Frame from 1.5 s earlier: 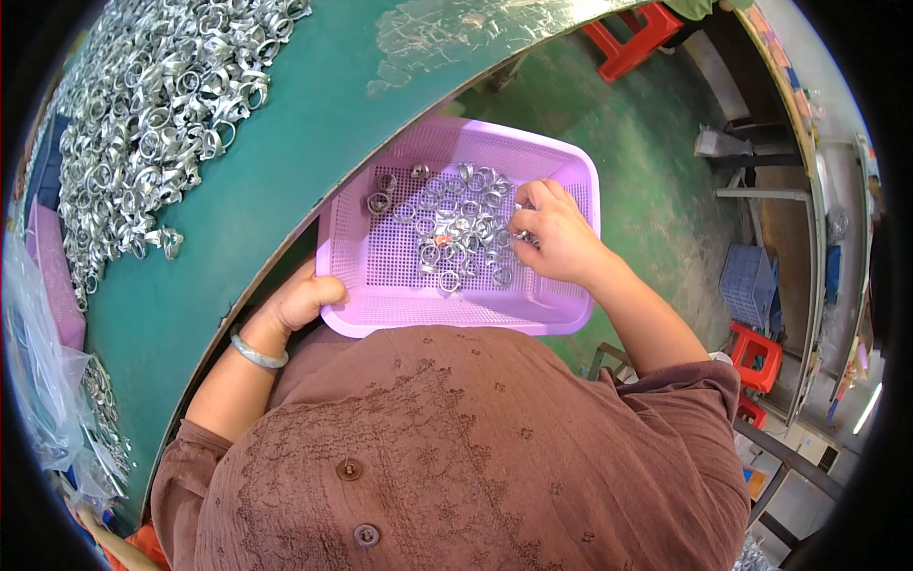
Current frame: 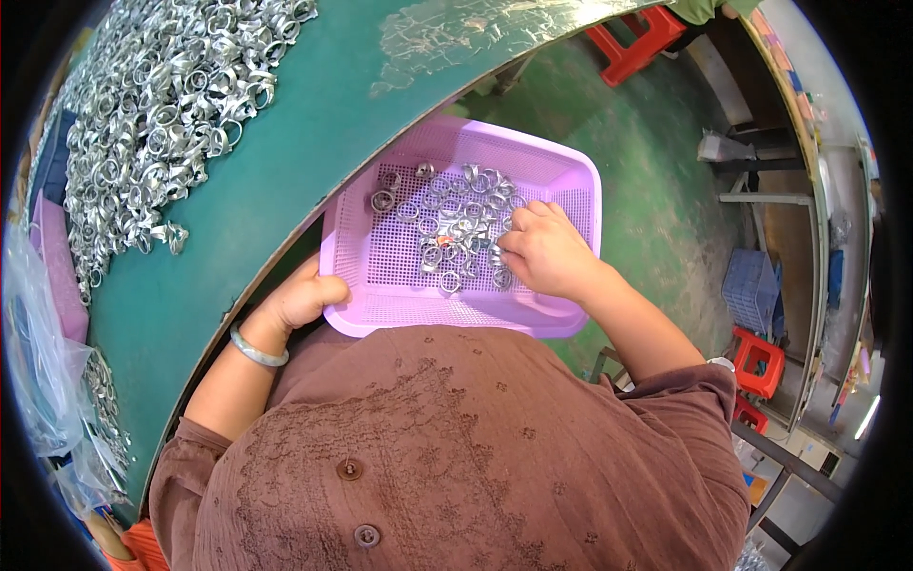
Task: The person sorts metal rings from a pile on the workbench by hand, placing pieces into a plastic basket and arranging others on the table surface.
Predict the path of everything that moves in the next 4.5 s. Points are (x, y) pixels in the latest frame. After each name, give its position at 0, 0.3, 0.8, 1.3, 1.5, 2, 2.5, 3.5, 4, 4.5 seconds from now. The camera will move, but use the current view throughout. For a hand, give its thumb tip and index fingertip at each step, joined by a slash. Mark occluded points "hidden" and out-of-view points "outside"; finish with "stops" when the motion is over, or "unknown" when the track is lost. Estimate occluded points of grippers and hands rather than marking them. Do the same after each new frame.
right hand: (511, 257)/(505, 243) (504, 226)/(511, 214) (527, 216)/(533, 212) (517, 195)/(519, 186) (507, 195)/(499, 188) (484, 208)/(482, 182) (477, 193)/(472, 187) (491, 236)/(488, 228) (473, 273)/(480, 252) (463, 283)/(461, 261)

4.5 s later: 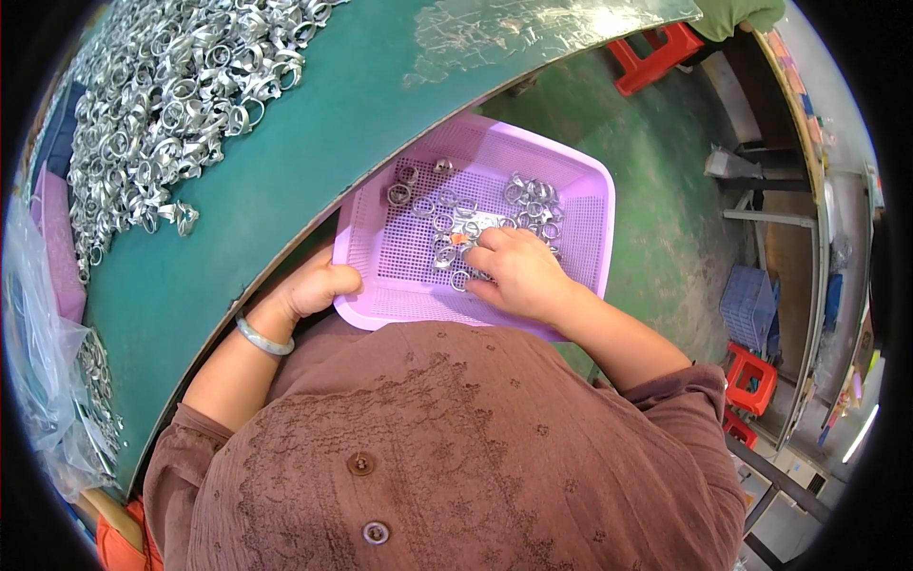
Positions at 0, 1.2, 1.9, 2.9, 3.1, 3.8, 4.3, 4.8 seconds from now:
purple plastic basket: (475, 230) (472, 232) (471, 231) (452, 235) (411, 245) (341, 290) (315, 310) (323, 305)
handful of silver rings: hidden hidden (460, 178) (436, 227) hidden hidden hidden hidden
silver metal ring: hidden hidden hidden hidden (183, 220) (141, 248) (123, 365) (123, 365)
silver metal ring: hidden hidden hidden hidden hidden (199, 269) (200, 293) (203, 319)
silver metal ring: hidden hidden hidden hidden (147, 225) (147, 225) (136, 223) (148, 243)
left hand: (362, 283)/(388, 240) (365, 282)/(389, 238) (362, 285)/(388, 244) (354, 290)/(379, 269) (317, 309)/(336, 294) (272, 354)/(284, 315) (254, 376)/(265, 332) (261, 370)/(270, 331)
right hand: (474, 283)/(474, 261) (459, 266)/(461, 254) (457, 206)/(454, 179) (431, 228)/(427, 209) (339, 151)/(325, 126) (220, 259)/(178, 233) (184, 260)/(150, 230) (182, 250)/(151, 233)

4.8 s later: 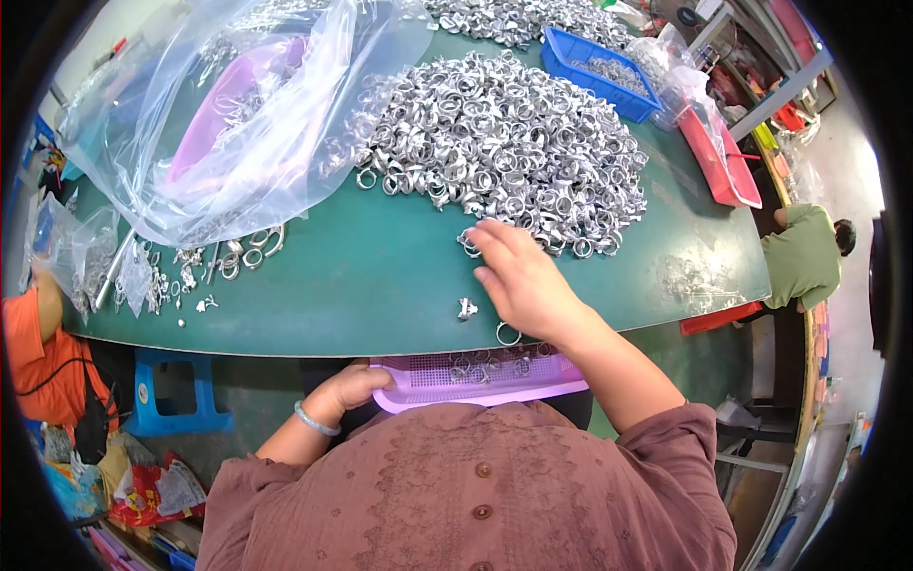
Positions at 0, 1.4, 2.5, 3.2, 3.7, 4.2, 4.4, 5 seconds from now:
silver metal ring: (469, 243) (453, 303) stops
silver metal ring: hidden (507, 256) (485, 329) stops
silver metal ring: hidden hidden (500, 250) (540, 253) (507, 315) stops
right hand: (484, 273)/(474, 239) (507, 257)/(513, 250) (509, 265)/(510, 255) (537, 273)/(545, 249) (523, 327)/(521, 305) (555, 260)/(566, 235) (556, 259)/(562, 238) (556, 263)/(562, 252)

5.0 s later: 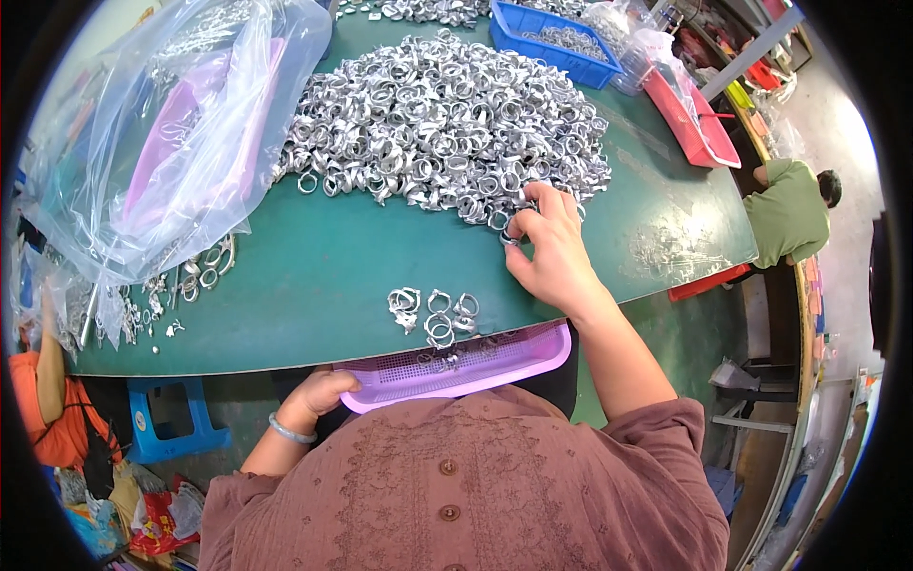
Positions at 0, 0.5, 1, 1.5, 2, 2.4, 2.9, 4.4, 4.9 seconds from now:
silver metal ring: (511, 237) (500, 264) (490, 279) stops
silver metal ring: hidden hidden (502, 267) (512, 259) (527, 250) (534, 244) (534, 250) (485, 302) (485, 302)
right hand: (517, 245)/(521, 232) (516, 283)/(512, 270) (510, 279)/(504, 267) (500, 271)/(507, 258) (509, 264)/(517, 254) (522, 258)/(522, 250) (518, 263)/(531, 250) (493, 250)/(501, 237) (538, 235)/(552, 223)

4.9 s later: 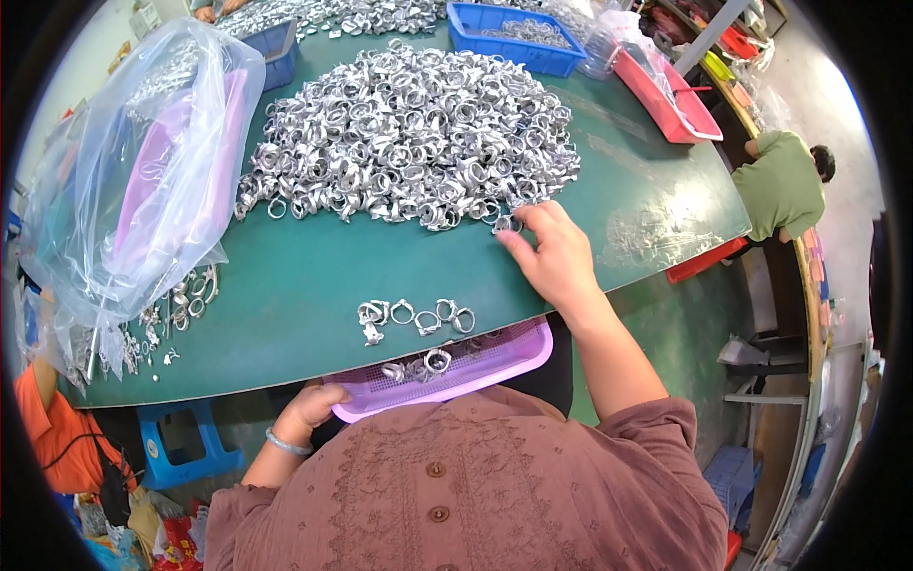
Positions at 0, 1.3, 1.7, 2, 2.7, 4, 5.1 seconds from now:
silver metal ring: (506, 226) (458, 291) (458, 291) (458, 291) (458, 291) (458, 291) hidden
silver metal ring: hidden (502, 223) (493, 244) (486, 294) (485, 298) (485, 298) hidden
silver metal ring: hidden hidden hidden hidden hidden (436, 251) (399, 255)
right hand: (506, 235)/(520, 221) (491, 253)/(496, 232) (489, 252)/(498, 231) (484, 273)/(489, 251) (459, 258)/(470, 248) (463, 253)/(469, 230) (416, 301)/(406, 249)

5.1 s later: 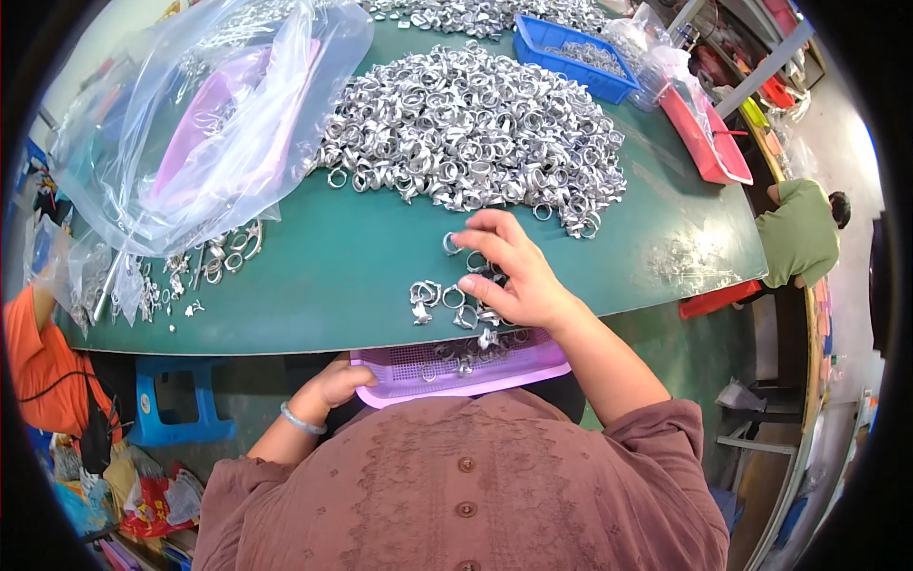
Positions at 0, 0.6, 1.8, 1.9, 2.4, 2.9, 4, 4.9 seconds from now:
silver metal ring: (452, 244) (458, 299) stops
silver metal ring: hidden hidden hidden hidden (520, 210) (531, 217) (532, 223) (540, 224)
right hand: (465, 289)/(461, 239) (477, 284)/(469, 268) (511, 220)/(515, 208) (516, 228)/(524, 220) (521, 228)/(525, 213) (530, 232)/(526, 220) (528, 240)/(525, 232) (534, 238)/(541, 234)

